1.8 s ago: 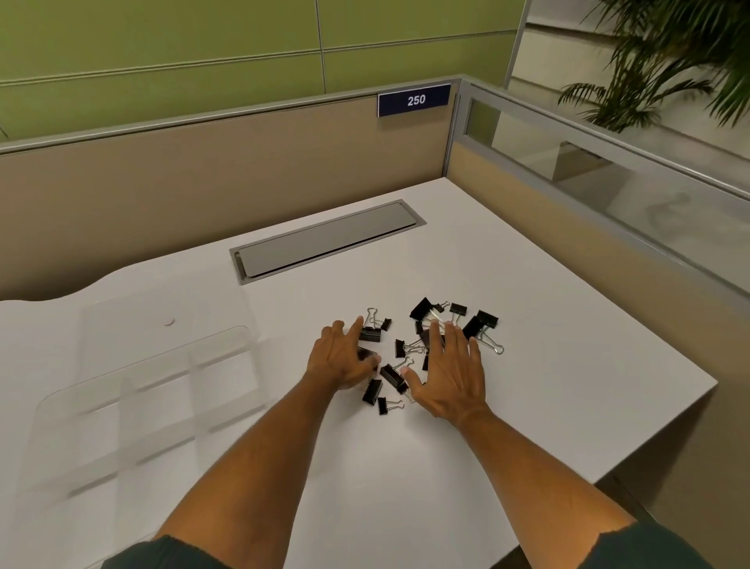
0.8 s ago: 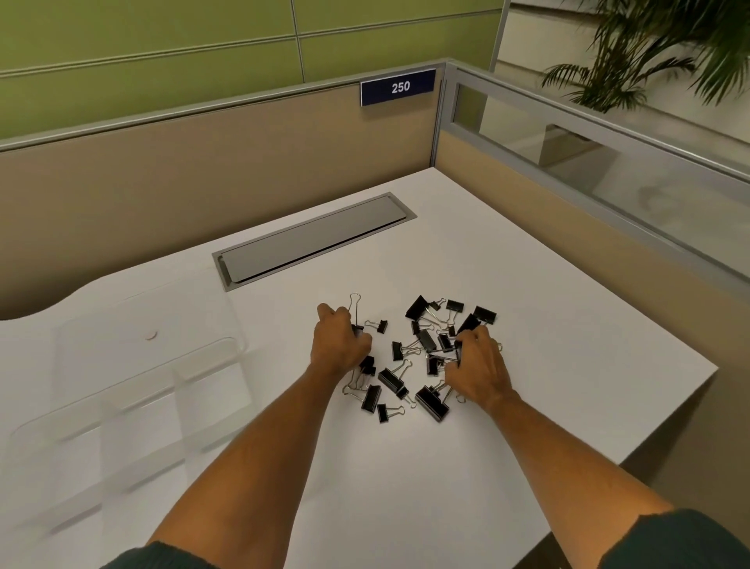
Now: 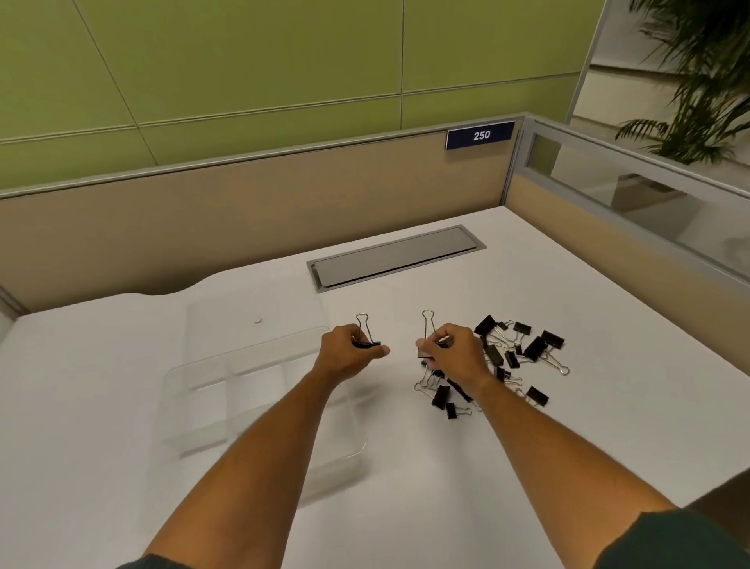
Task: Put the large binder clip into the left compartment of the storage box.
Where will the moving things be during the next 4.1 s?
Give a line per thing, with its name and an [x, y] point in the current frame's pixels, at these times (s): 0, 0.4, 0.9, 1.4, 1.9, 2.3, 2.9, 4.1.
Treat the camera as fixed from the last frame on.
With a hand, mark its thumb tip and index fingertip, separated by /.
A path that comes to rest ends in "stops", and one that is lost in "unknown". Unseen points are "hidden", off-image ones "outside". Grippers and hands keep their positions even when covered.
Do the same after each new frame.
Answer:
large black binder clip: [368, 343] [317, 362] [239, 373] [200, 398] [195, 423] [201, 424] stops
large black binder clip: [428, 350] [360, 346] [290, 368] [246, 377] [219, 392] [204, 403] [200, 417] [200, 417]
left hand: [389, 350]/[364, 351] [323, 364]/[308, 367] [232, 373]/[230, 375] [188, 393]/[186, 397] [174, 400]/[188, 390] [164, 396]/[160, 387] [184, 392]/[158, 360] [350, 376]/[324, 324]
right hand: [419, 341]/[430, 345] [363, 342]/[364, 342] [284, 360]/[293, 362] [248, 370]/[249, 373] [221, 383]/[221, 388] [213, 393]/[206, 398] [201, 396]/[209, 362] [368, 386]/[400, 334]

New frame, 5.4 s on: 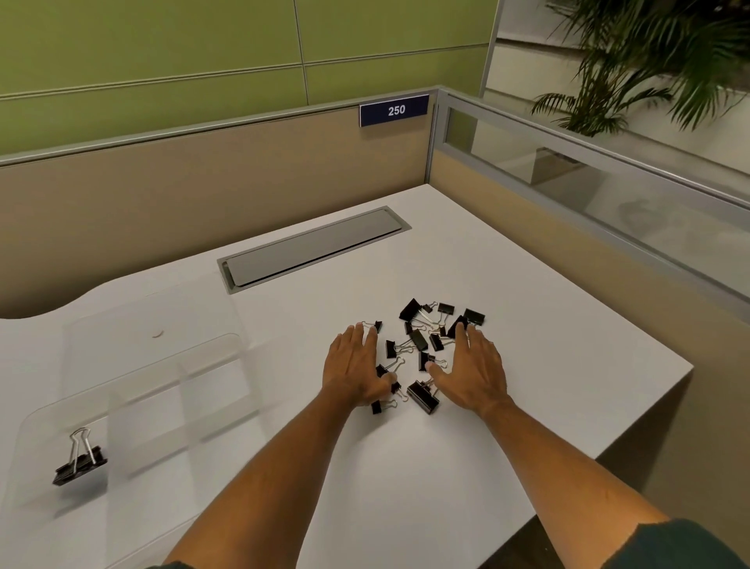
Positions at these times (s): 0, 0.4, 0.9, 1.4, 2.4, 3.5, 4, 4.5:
large black binder clip: [410, 310] [410, 310] [410, 310] [387, 312] [331, 319] [170, 380] [70, 436] [99, 448]
large black binder clip: [457, 327] [457, 327] [456, 324] [459, 319] [402, 315] [225, 367] [151, 395] [110, 419]
left hand: [395, 370]/[373, 322] [402, 340]/[388, 297] [399, 323]/[412, 284] [397, 324]/[410, 294] [338, 321]/[329, 322] [150, 381]/[149, 386] [40, 439]/[49, 445] [51, 441]/[64, 435]
right hand: [429, 360]/[463, 322] [452, 340]/[465, 310] [453, 324]/[461, 308] [453, 320]/[457, 312] [396, 313]/[398, 311] [228, 357]/[224, 357] [166, 385]/[158, 389] [116, 405]/[119, 406]

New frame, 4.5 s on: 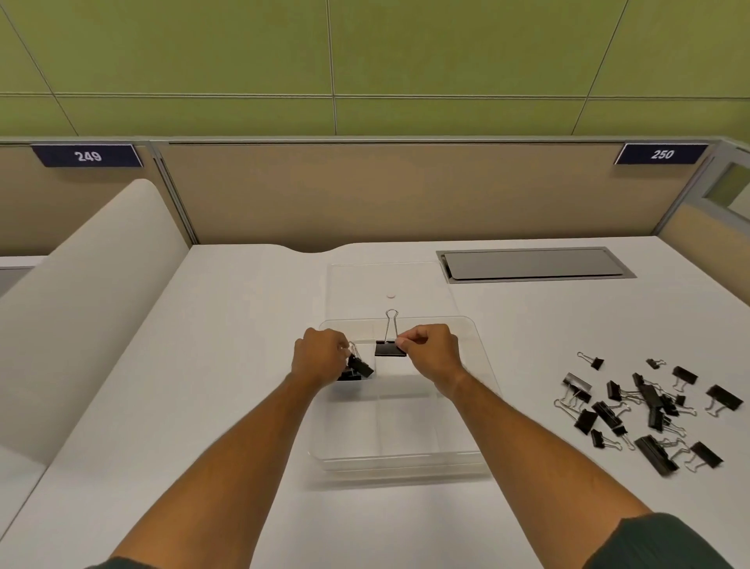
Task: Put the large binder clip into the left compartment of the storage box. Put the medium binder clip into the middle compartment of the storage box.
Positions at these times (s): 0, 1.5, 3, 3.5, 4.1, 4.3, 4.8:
large black binder clip: [656, 455] [656, 455] [656, 455] [651, 446] [646, 399] [627, 383] [508, 350]
left hand: [342, 347]/[345, 346] [401, 363]/[382, 313] [611, 440]/[590, 378] [596, 438]/[577, 378] [572, 409]/[553, 349] [550, 394]/[531, 335] [472, 371]/[446, 311]
right hand: [398, 340]/[398, 341] [410, 373]/[440, 328] [642, 454]/[672, 427] [668, 475]/[647, 443] [645, 399]/[647, 386] [614, 380]/[617, 378] [513, 346]/[517, 351]

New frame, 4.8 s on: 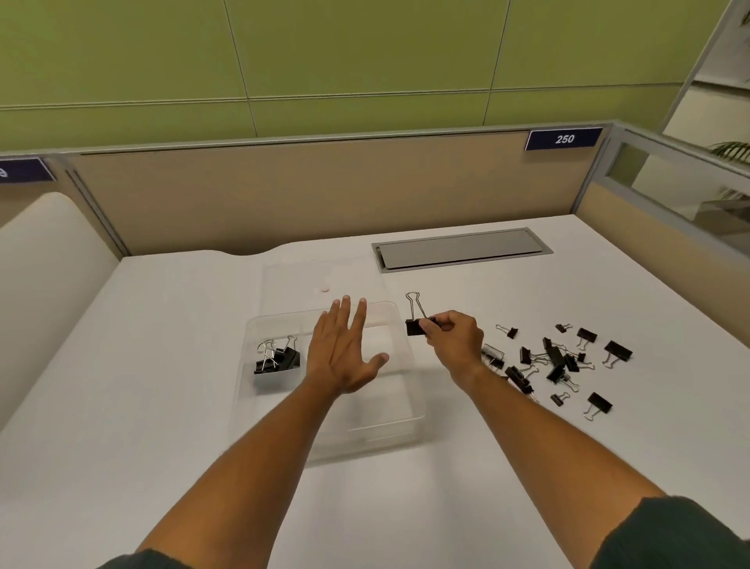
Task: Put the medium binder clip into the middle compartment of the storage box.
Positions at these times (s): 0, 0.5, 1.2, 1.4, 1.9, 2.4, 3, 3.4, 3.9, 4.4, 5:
large black binder clip: [417, 326] [343, 333] [275, 361] [264, 356] stops
medium black binder clip: [492, 352] [492, 352] [492, 352] [492, 352] [492, 352] [492, 352] [492, 352] [492, 352] [492, 352] [499, 352] [479, 339]
left hand: [384, 349]/[357, 296] [316, 356]/[283, 307] [261, 368]/[228, 322] [256, 365]/[226, 320] [275, 360]/[254, 313] [325, 362]/[308, 311] [423, 360]/[403, 307] [482, 368]/[462, 316] [511, 355]/[496, 334] [507, 350]/[492, 347] [492, 337]/[478, 329]
right hand: [421, 322]/[425, 326] [349, 323]/[350, 326] [283, 352]/[277, 351] [281, 355]/[274, 341] [300, 350]/[305, 317] [334, 359]/[363, 314] [434, 361]/[464, 319] [492, 370]/[525, 331] [543, 382]/[572, 346] [560, 368]/[578, 344] [562, 366]/[552, 356]

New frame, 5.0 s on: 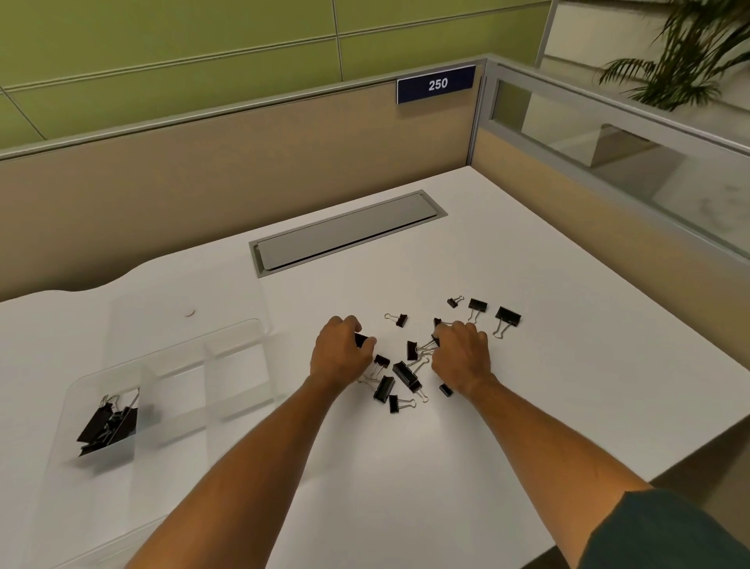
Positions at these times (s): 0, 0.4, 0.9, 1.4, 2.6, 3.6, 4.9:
medium black binder clip: [360, 340] [349, 339] [271, 350] [178, 381] [201, 394] stops
medium black binder clip: [438, 334] [438, 328] [359, 339] [266, 355] [187, 395] hidden [171, 412]
left hand: [370, 337]/[357, 329] [357, 338]/[344, 327] [280, 353]/[264, 338] [182, 391]/[169, 372] [135, 396]/[113, 362] [217, 399]/[185, 344] [412, 398]/[392, 362]
right hand: [449, 350]/[441, 340] [434, 336]/[430, 311] [345, 342]/[350, 339] [253, 359]/[254, 358] [172, 393]/[179, 393] [238, 393]/[263, 333] [441, 398]/[471, 349]

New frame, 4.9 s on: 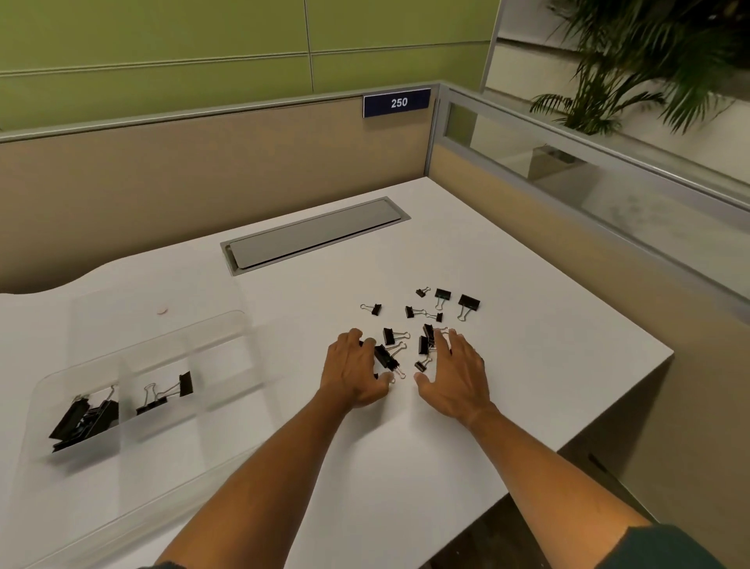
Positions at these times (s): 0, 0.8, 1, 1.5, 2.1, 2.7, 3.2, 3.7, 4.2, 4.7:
medium black binder clip: [384, 357] [386, 352] [384, 333] [381, 325] [373, 323] [345, 328] [291, 337] [213, 357] [149, 383] [136, 405]
medium black binder clip: [469, 303] [469, 303] [469, 303] [469, 303] [461, 313] [408, 312] [336, 329] [261, 336] [203, 357] [168, 373]
left hand: [393, 372]/[372, 344] [393, 358]/[378, 348] [392, 343]/[382, 330] [392, 334]/[385, 322] [385, 334]/[374, 319] [357, 335]/[343, 331] [294, 335]/[290, 338] [205, 357]/[208, 359] [135, 375]/[142, 377] [100, 388]/[114, 363]
right hand: [418, 370]/[441, 326] [429, 353]/[451, 318] [434, 336]/[456, 307] [464, 324]/[461, 289] [468, 324]/[462, 304] [394, 322]/[401, 311] [339, 325]/[338, 326] [262, 335]/[265, 333] [206, 354]/[210, 353] [175, 365]/[176, 370]

